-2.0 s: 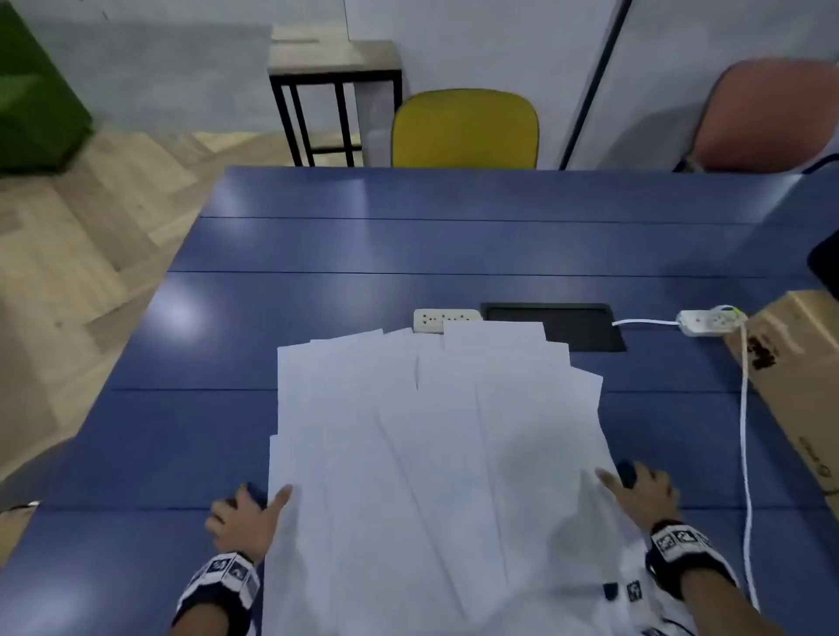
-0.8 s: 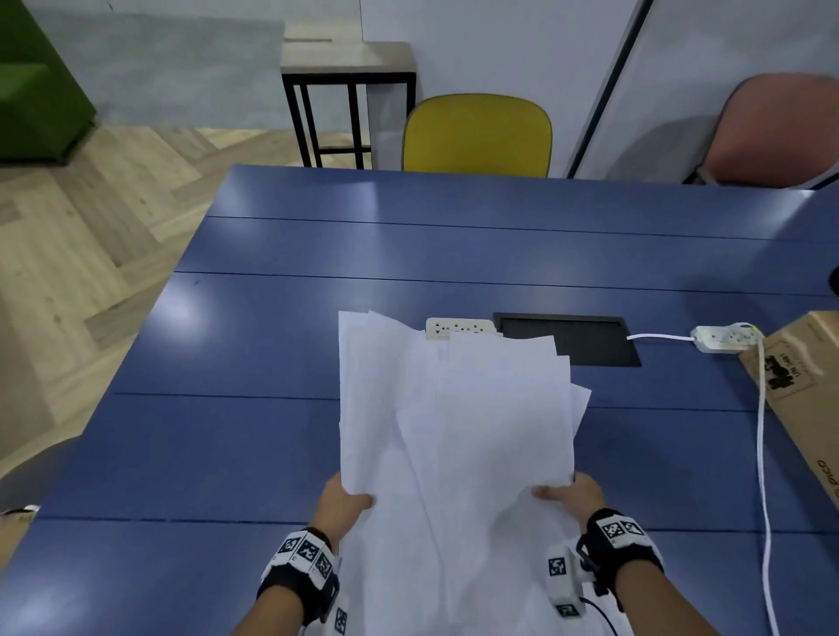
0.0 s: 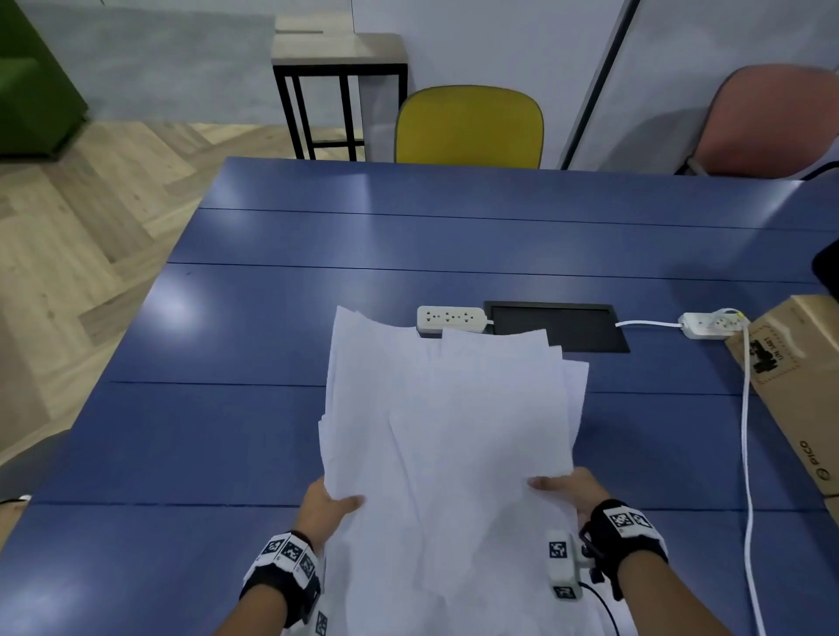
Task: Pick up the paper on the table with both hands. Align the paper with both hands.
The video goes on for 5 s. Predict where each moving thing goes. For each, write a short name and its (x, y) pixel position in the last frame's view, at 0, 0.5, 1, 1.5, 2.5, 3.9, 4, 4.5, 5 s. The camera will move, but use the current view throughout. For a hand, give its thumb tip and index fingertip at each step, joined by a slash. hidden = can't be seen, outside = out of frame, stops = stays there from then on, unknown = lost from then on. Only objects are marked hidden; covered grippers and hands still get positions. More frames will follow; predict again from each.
stack of white paper sheets: (452, 480) (453, 482) (456, 492) (419, 449) (474, 485) (487, 491) (491, 488) (488, 456) (523, 264)
left hand: (360, 502)/(359, 478) (363, 498)/(360, 470) (335, 497)/(331, 466) (290, 460)/(281, 426) (388, 461)/(382, 451) (444, 483)/(434, 439) (444, 481)/(437, 434) (447, 476)/(437, 438) (431, 352)/(428, 341)
right hand: (522, 487)/(533, 479) (531, 484)/(539, 471) (567, 497)/(579, 480) (615, 504)/(629, 489) (533, 453)/(541, 446) (525, 481)/(534, 459) (525, 480)/(534, 456) (536, 457)/(544, 439) (581, 341)/(602, 338)

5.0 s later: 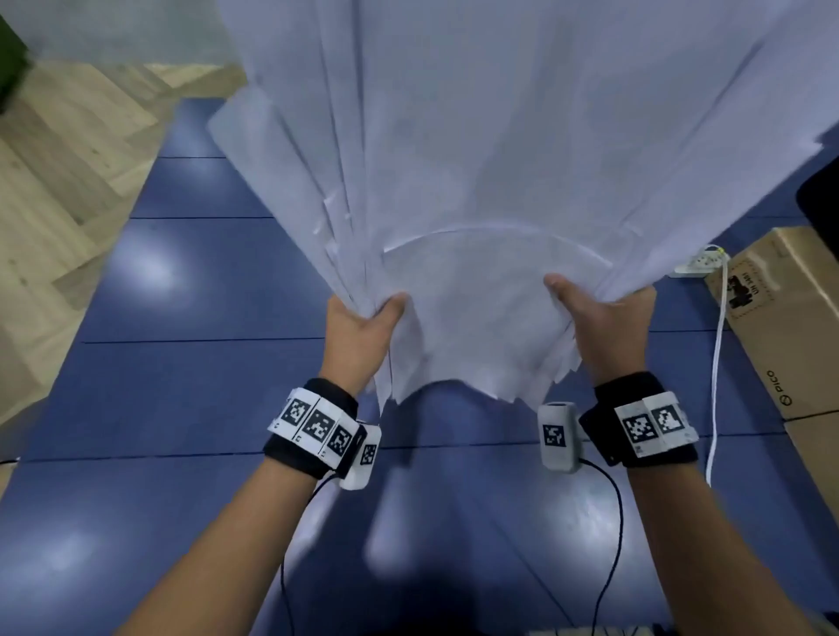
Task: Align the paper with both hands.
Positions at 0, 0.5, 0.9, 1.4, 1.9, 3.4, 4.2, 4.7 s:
stack of white paper sheets: (492, 197) (483, 199) (493, 217) (488, 220) (475, 226) (474, 250) (452, 295) (446, 328)
left hand: (401, 293)/(397, 283) (390, 330)/(383, 311) (403, 326)/(398, 311) (394, 321)/(381, 307) (402, 324)/(391, 291) (404, 325)/(389, 296) (404, 333)/(404, 295) (402, 328)/(397, 293)
right hand: (551, 276)/(572, 271) (538, 317)/(552, 302) (530, 321)/(544, 320) (542, 319)/(557, 298) (521, 334)/(534, 300) (523, 341)/(523, 317) (468, 292)/(464, 161) (455, 328)/(430, 239)

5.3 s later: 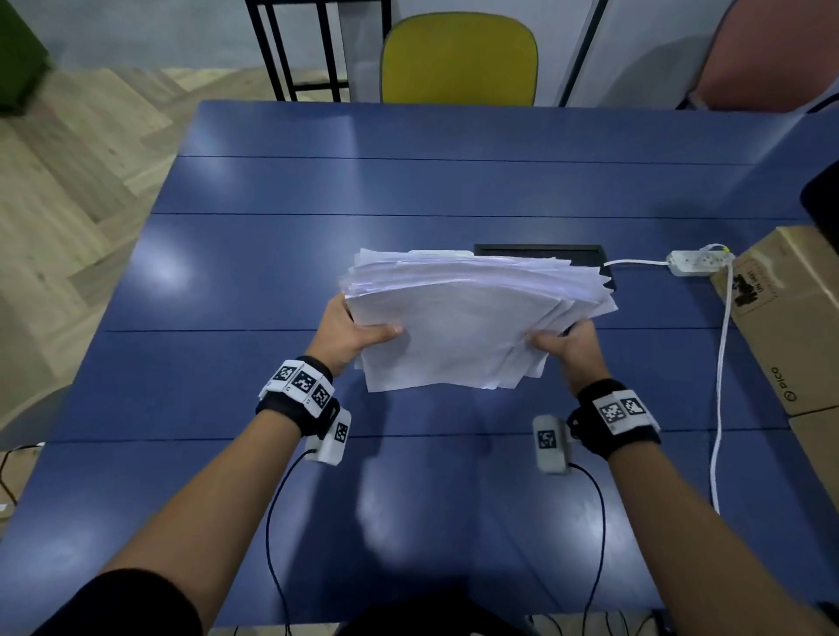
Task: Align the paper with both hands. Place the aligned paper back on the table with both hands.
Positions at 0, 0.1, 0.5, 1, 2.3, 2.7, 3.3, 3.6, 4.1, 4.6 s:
stack of white paper sheets: (465, 319) (461, 312) (459, 308) (470, 344) (473, 340) (473, 339) (468, 337) (473, 345) (422, 317) (452, 326)
left hand: (403, 332)/(400, 292) (411, 337)/(404, 303) (399, 322)/(399, 298) (402, 370)/(401, 342) (413, 396)/(406, 362) (414, 371)/(398, 333) (422, 354)/(414, 318) (428, 366)/(419, 331) (399, 353)/(382, 342) (384, 357)/(368, 338)
right hand: (522, 343)/(529, 310) (524, 332)/(526, 306) (522, 318)/(523, 296) (526, 382)/(525, 351) (498, 411)/(507, 378) (506, 379)/(517, 347) (508, 352)/(530, 313) (501, 380)/(515, 352) (525, 436)/(527, 419) (525, 392)/(533, 375)

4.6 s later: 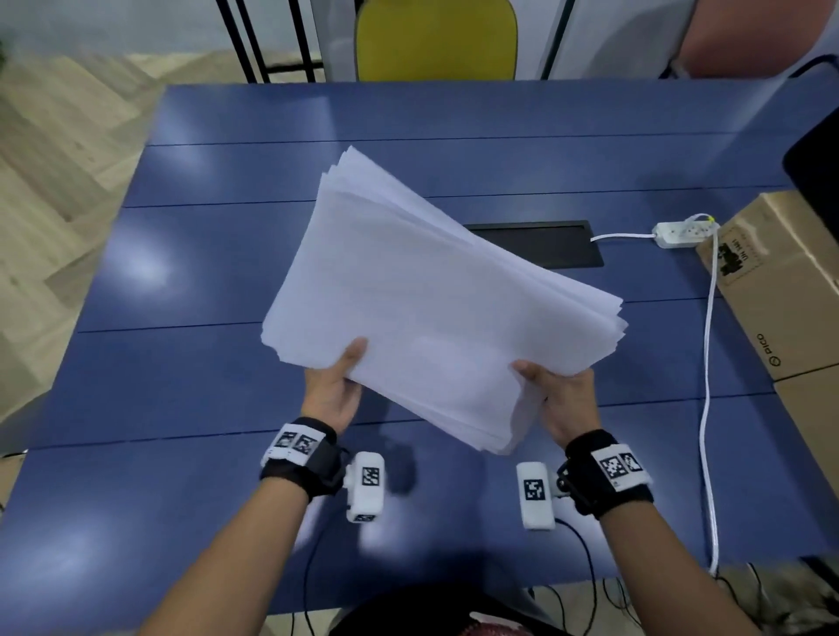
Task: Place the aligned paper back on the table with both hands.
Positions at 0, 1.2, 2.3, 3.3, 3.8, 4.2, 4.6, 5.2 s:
stack of white paper sheets: (439, 308) (447, 377) (436, 357) (432, 362) (412, 308) (427, 317) (429, 311) (422, 304)
left hand: (371, 343)/(355, 325) (354, 386)/(352, 360) (349, 373)/(337, 351) (353, 400)/(332, 407) (338, 335)/(297, 327) (348, 309)/(361, 295) (368, 320)/(358, 288) (350, 316)/(356, 292)
right hand: (516, 370)/(523, 353) (536, 399)/(534, 375) (523, 381)/(527, 358) (501, 400)/(497, 394) (509, 360)/(539, 307) (465, 322)/(475, 294) (478, 311)/(488, 292) (512, 287)/(501, 265)

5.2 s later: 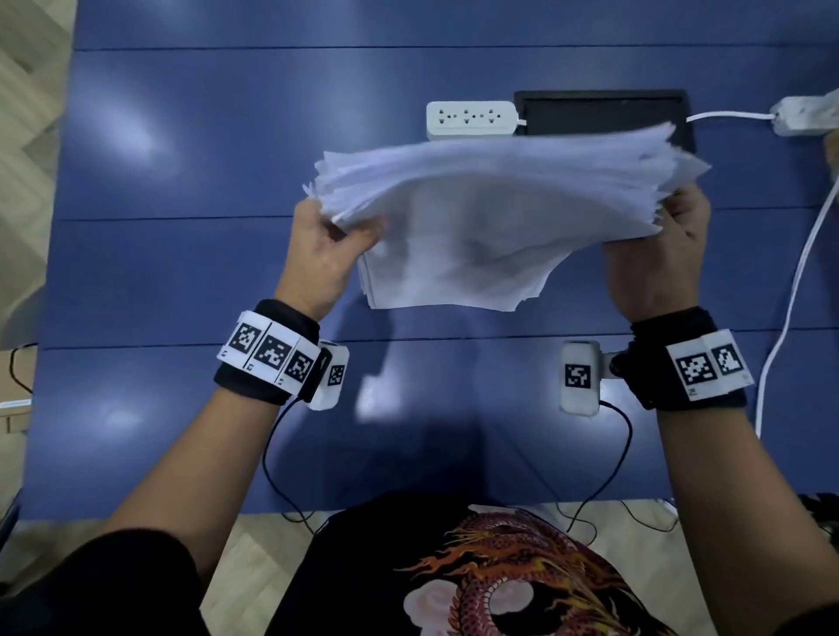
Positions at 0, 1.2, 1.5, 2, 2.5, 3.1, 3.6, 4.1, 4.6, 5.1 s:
stack of white paper sheets: (485, 212) (479, 208) (476, 210) (472, 224) (471, 205) (477, 215) (475, 195) (474, 197) (474, 202) (483, 206)
left hand: (386, 225)/(396, 192) (360, 213)/(367, 193) (346, 215)/(360, 193) (363, 231)/(354, 181) (368, 232)/(370, 188) (395, 272)/(382, 281) (383, 204)/(358, 142) (388, 212)/(387, 188) (388, 206)/(385, 159) (409, 207)/(379, 166)
right hand: (612, 192)/(611, 158) (595, 203)/(584, 193) (600, 202)/(586, 178) (576, 239)/(595, 168) (565, 236)/(573, 176) (509, 290)/(528, 287) (562, 214)/(575, 149) (540, 231)/(547, 189) (604, 160)/(639, 8) (393, 203)/(339, 98)

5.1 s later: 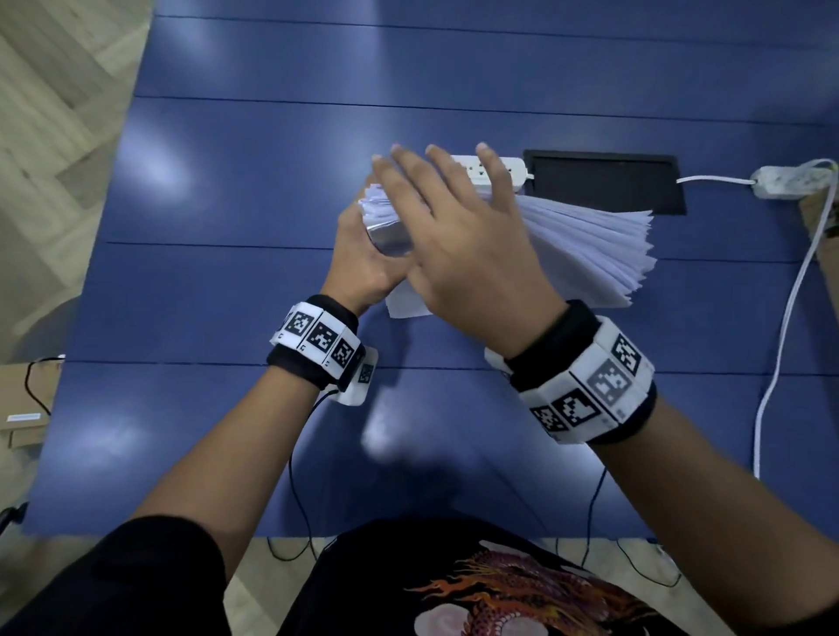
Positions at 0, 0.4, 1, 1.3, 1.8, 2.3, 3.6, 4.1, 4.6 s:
stack of white paper sheets: (505, 247) (500, 252) (504, 241) (498, 226) (492, 238) (505, 227) (486, 255) (501, 244) (487, 246)
left hand: (438, 245)/(411, 208) (428, 237)/(418, 202) (423, 234)/(418, 198) (410, 242)/(415, 203) (409, 259)/(402, 220) (422, 261)/(419, 227) (395, 264)/(385, 235) (392, 305)/(390, 268) (386, 302)/(387, 276)
right hand: (430, 240)/(392, 154) (547, 249)/(532, 152) (580, 260)/(636, 160) (564, 262)/(566, 228) (550, 281)/(553, 265) (538, 290)/(539, 273) (563, 268)/(578, 256) (596, 258)/(620, 223) (560, 305)/(565, 279)

